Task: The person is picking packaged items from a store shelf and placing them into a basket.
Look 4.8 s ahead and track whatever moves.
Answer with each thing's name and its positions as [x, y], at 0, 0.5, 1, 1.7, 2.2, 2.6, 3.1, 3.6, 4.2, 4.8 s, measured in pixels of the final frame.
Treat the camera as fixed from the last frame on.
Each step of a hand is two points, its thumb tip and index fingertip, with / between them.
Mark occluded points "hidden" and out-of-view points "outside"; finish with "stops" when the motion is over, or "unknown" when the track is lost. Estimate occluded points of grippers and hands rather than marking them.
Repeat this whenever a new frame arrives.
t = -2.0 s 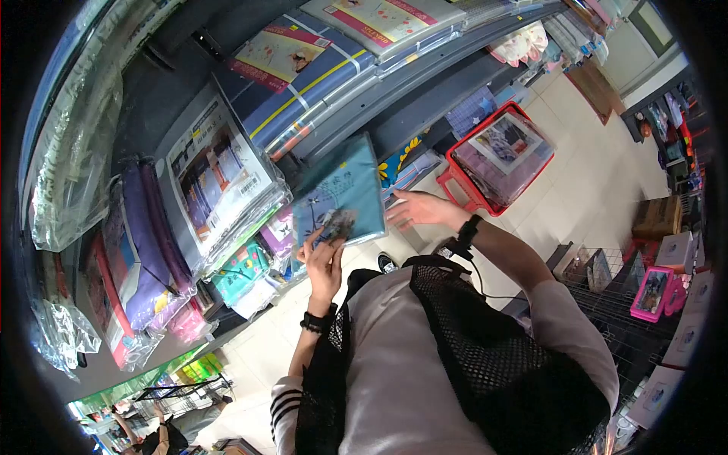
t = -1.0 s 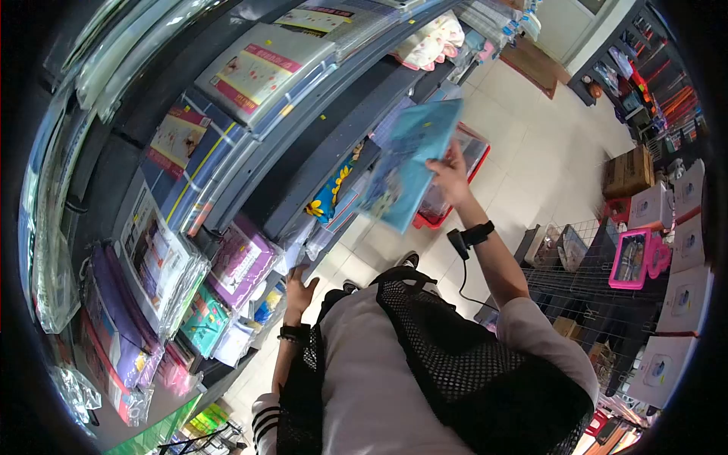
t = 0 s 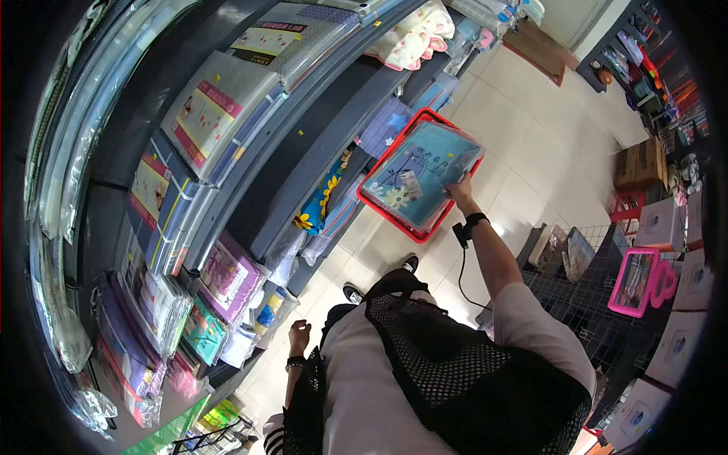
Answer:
light blue packaged bedding: [423, 175] [432, 173] [400, 186] [400, 186] [400, 186] [400, 186] [400, 186] hidden hidden hidden
purple packaged bedding: [231, 278] [231, 278] [231, 278] [240, 282] [246, 287] [262, 293] [302, 245] [409, 167] [421, 174] [419, 175]
left hand: [310, 322]/[305, 318] [306, 333]/[299, 328] [258, 317]/[246, 313] [241, 299]/[236, 294] [236, 304]/[232, 300] [250, 333]/[247, 332] [273, 323]/[270, 319] [304, 320]/[302, 320] [298, 327]/[300, 328] [295, 334]/[297, 336]
right hand: [446, 182]/[459, 168] [454, 179]/[465, 168] [404, 214]/[401, 212] [411, 281]/[412, 276] [340, 267]/[341, 265] [251, 271]/[249, 279] [293, 251]/[287, 229] [425, 171]/[429, 157] [440, 184]/[466, 180] [401, 223]/[408, 204]

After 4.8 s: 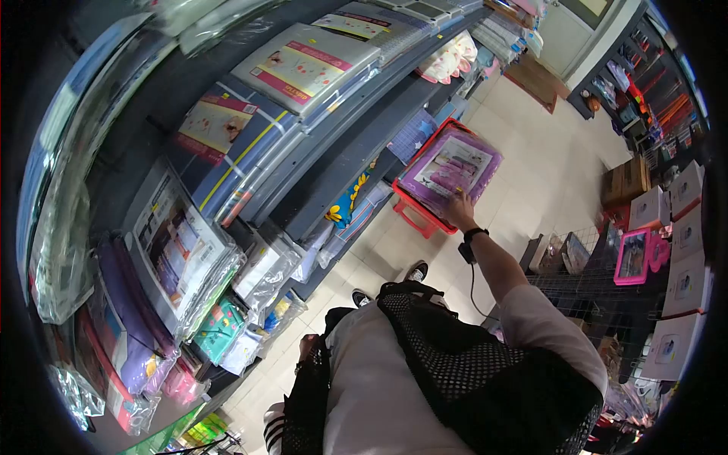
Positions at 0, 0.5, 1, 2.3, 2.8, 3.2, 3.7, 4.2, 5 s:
gray packaged bedding: [268, 265] [268, 265] [268, 265] [268, 265] [266, 271] [261, 266] [273, 264] [329, 281] [468, 174]
left hand: [315, 330]/[317, 332] [313, 329]/[313, 335] [312, 330]/[311, 331] [260, 284]/[270, 279] [266, 285]/[273, 287] [255, 281]/[262, 286] [269, 287]/[269, 283] [308, 305]/[311, 299] [313, 306]/[316, 308]
right hand: [441, 208]/[446, 191] [443, 266]/[444, 264] [449, 287]/[449, 285] [450, 279]/[449, 277] [448, 283]/[447, 280] [448, 282]/[447, 280] [405, 243]/[397, 244] [363, 250]/[354, 251] [482, 157]/[485, 146]

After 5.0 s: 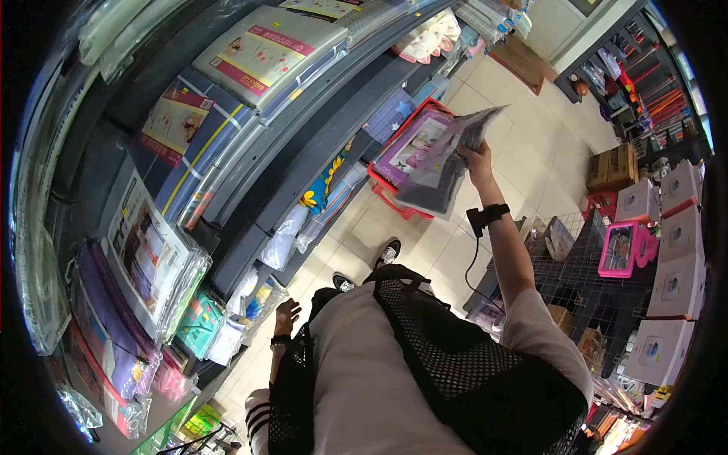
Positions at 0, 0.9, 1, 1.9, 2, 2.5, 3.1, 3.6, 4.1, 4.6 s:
gray packaged bedding: [447, 160] [432, 152] stops
left hand: [290, 296]/[294, 297] [295, 305]/[298, 307] [299, 305]/[299, 305] [297, 313]/[298, 314] [296, 310]/[297, 313] [299, 313]/[293, 314] [300, 302]/[298, 307] [307, 301]/[305, 302] [304, 307]/[307, 313] [305, 302]/[306, 304]
right hand: [461, 144]/[465, 132] [460, 158]/[483, 148] [446, 160]/[465, 141] [431, 191]/[446, 163] [431, 192]/[445, 162] [453, 187]/[465, 176] [450, 272]/[450, 273] [447, 255]/[447, 253] [443, 252]/[443, 252] [441, 255]/[441, 254]

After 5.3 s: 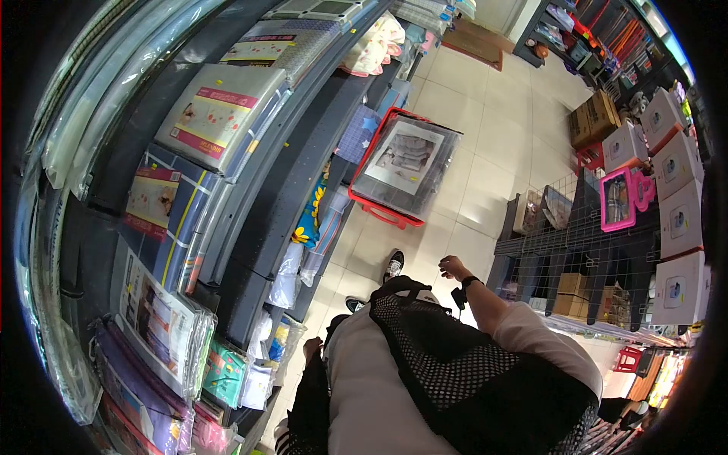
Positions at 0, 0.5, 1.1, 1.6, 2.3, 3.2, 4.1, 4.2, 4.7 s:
teal patterned packaged bedding: [224, 374] [224, 374] [224, 374] [224, 374] [224, 374] [228, 378] [225, 379] [224, 372] [267, 285]
left hand: [318, 335]/[321, 338] [320, 337]/[322, 341] [323, 337]/[324, 341] [322, 337]/[325, 342] [321, 339]/[321, 340] [234, 378]/[243, 374] [222, 376]/[220, 370] [221, 371]/[216, 363] [257, 327]/[255, 305]
right hand: [438, 262]/[438, 260] [440, 262]/[438, 261] [438, 260]/[439, 260] [441, 261]/[440, 261] [436, 261]/[437, 260] [412, 265]/[412, 264] [414, 270]/[414, 269] [406, 260]/[404, 257] [339, 270]/[332, 272]

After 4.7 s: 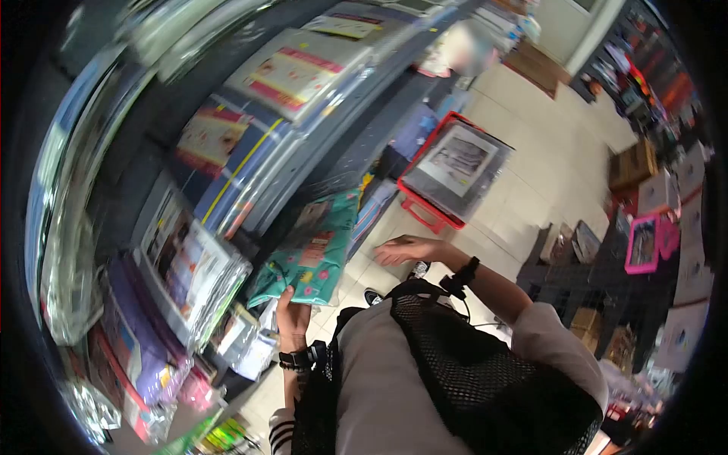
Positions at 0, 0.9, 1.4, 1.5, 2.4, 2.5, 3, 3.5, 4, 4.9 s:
teal patterned packaged bedding: [309, 248] [471, 144] [462, 163] stops
left hand: [292, 286]/[293, 265] [329, 301]/[330, 301] [326, 327]/[327, 330] [329, 327]/[328, 330] [329, 325]/[330, 328] [330, 321]/[332, 324] [334, 319]/[335, 321] [339, 325]/[339, 328] stops
right hand: [388, 247]/[377, 250] [494, 153]/[494, 141] [479, 177]/[479, 169] [479, 177]/[480, 170] [463, 195]/[469, 169] [460, 204]/[467, 179] [463, 211]/[463, 184] stops

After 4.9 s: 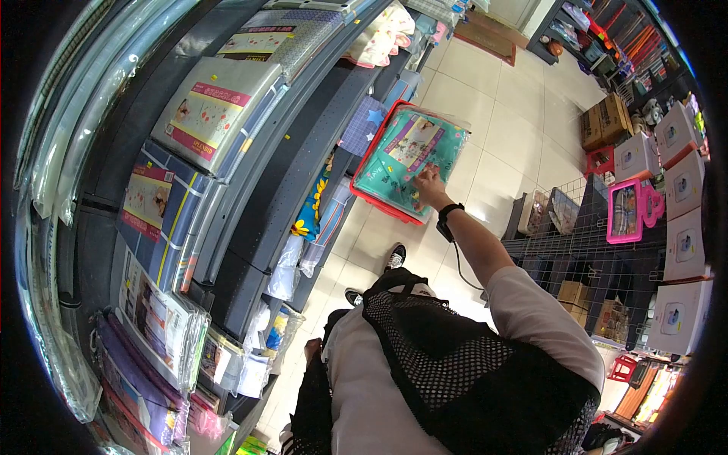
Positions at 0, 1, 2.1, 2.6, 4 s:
left hand: [320, 336]/[322, 341] [321, 335]/[321, 342] [325, 344]/[324, 347] [289, 339]/[294, 337] [222, 362]/[222, 357]
right hand: [420, 208]/[415, 179] [421, 208]/[414, 178] [419, 210]/[409, 179] [437, 224]/[433, 219] [447, 240]/[444, 235]

